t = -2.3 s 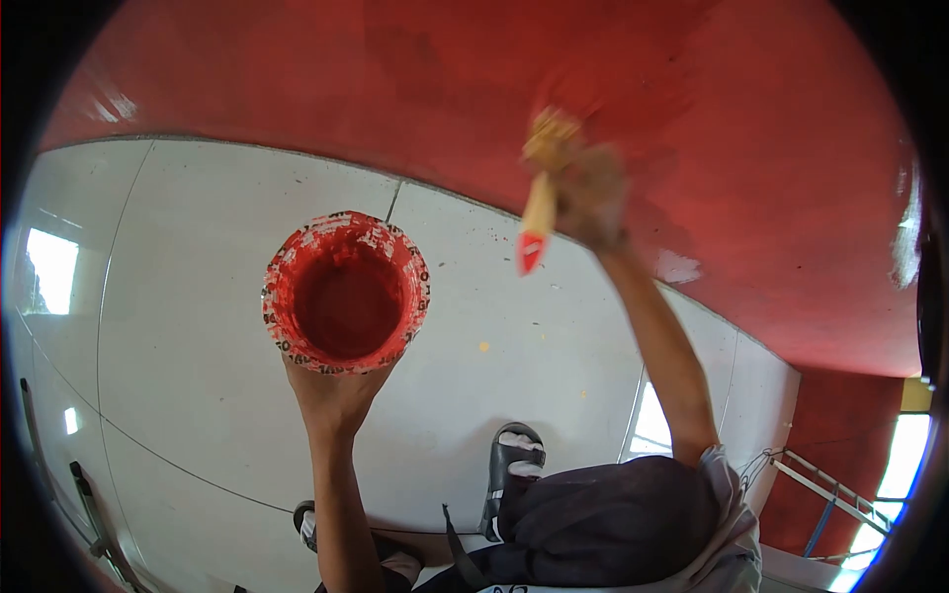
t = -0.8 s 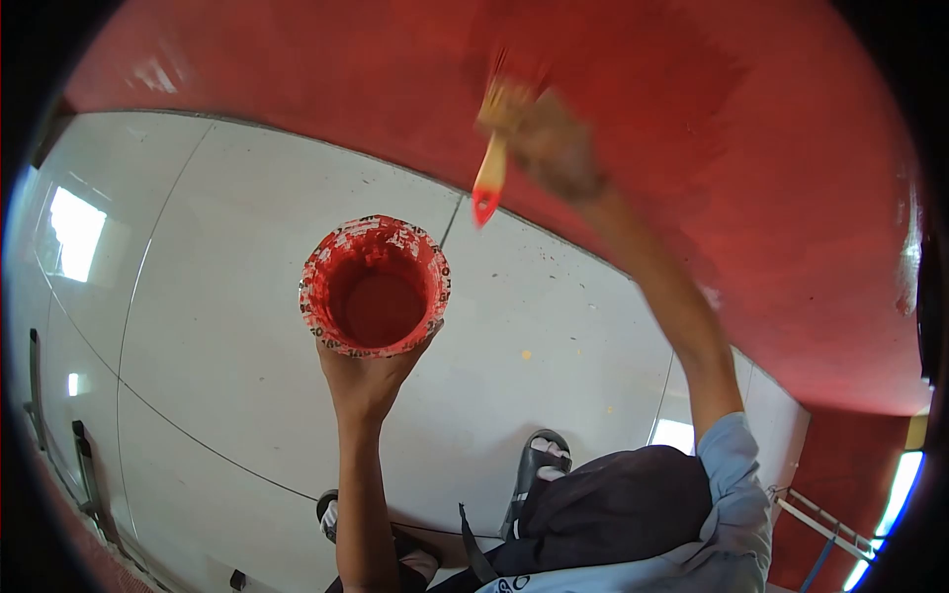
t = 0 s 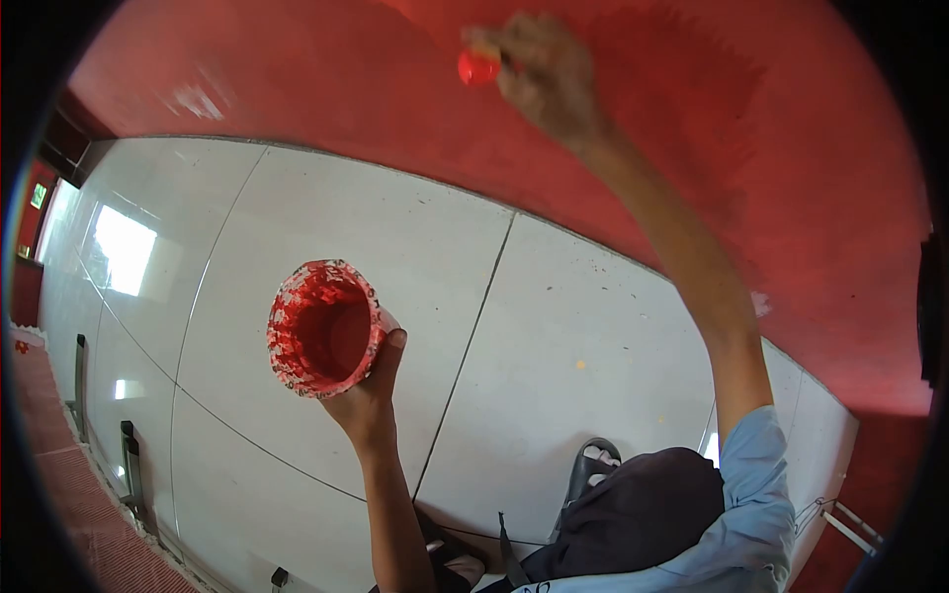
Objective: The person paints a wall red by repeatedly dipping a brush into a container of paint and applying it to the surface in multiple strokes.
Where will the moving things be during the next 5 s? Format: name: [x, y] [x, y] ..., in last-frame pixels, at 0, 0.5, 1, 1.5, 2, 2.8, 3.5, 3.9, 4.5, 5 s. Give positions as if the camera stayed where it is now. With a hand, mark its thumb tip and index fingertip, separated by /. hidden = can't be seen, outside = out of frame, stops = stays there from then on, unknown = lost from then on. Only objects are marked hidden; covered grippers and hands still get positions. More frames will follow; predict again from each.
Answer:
paint-splattered container of red paint: [328, 329] [315, 336] [311, 339] [310, 339] [314, 340] [339, 332] [366, 329] [383, 319] [447, 300] [512, 280]
wooden paintbrush with red-tipped handle: [483, 56] [461, 73] [453, 93] [447, 92] [485, 117] [493, 123] [529, 207] [563, 189] [598, 224] [636, 223]
left hand: [400, 329]/[337, 304] [386, 335]/[325, 311] [382, 338]/[318, 315] [379, 334]/[321, 314] [389, 333]/[333, 313] [418, 334]/[350, 305] [442, 338]/[380, 301] [457, 331]/[399, 294] [514, 320]/[459, 278] [568, 305]/[520, 262]
right hand: [489, 76]/[466, 63] [474, 88]/[451, 75] [467, 105]/[446, 100] [468, 97]/[446, 89] [491, 116]/[472, 110] [513, 110]/[490, 104] [546, 182]/[528, 180] [582, 176]/[558, 170] [612, 212]/[594, 204] [653, 211]/[633, 201]

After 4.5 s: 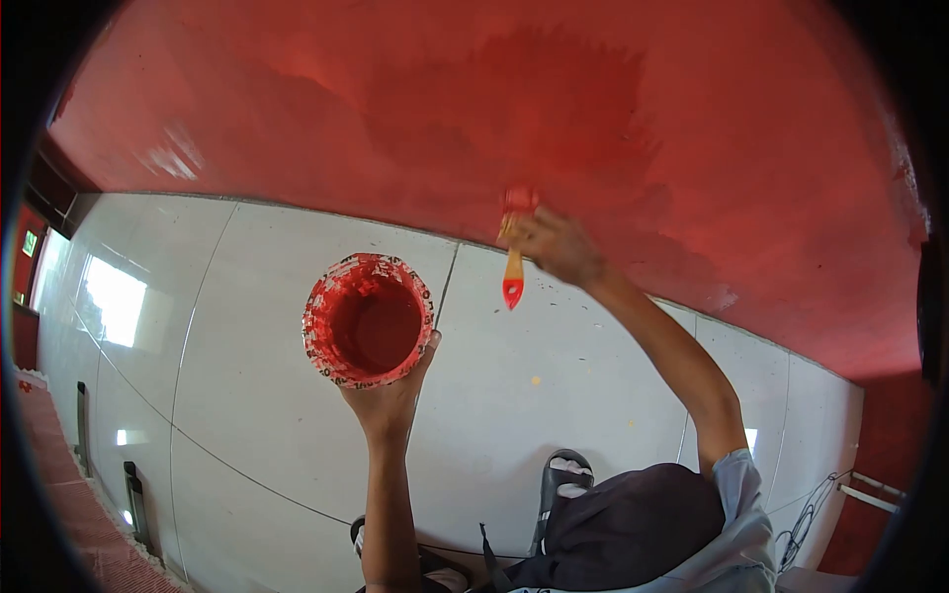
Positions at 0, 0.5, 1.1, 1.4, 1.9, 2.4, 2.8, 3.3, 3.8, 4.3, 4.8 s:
paint-splattered container of red paint: [369, 322] [421, 301] [506, 265] [489, 285] [466, 285] [490, 272] [518, 286] [533, 287] stops
wooden paintbrush with red-tipped handle: [516, 245] [550, 238] [579, 266] [723, 181] [739, 181] [720, 198] [681, 253] [718, 230] [712, 197] [666, 234] [674, 220]
left hand: [427, 334]/[378, 303] [476, 317]/[427, 285] [561, 286]/[513, 252] [538, 301]/[501, 271] [519, 302]/[479, 273] [537, 296]/[501, 262] [554, 314]/[520, 274] [571, 319]/[535, 272] stops
right hand: [529, 231]/[509, 227] [566, 223]/[543, 217] [595, 249]/[574, 244] [692, 160]/[687, 144] [691, 165]/[697, 148] [682, 191]/[684, 170] [670, 251]/[672, 238] [708, 229]/[708, 214] [704, 187]/[698, 165] [670, 235]/[661, 221] [673, 220]/[667, 204]

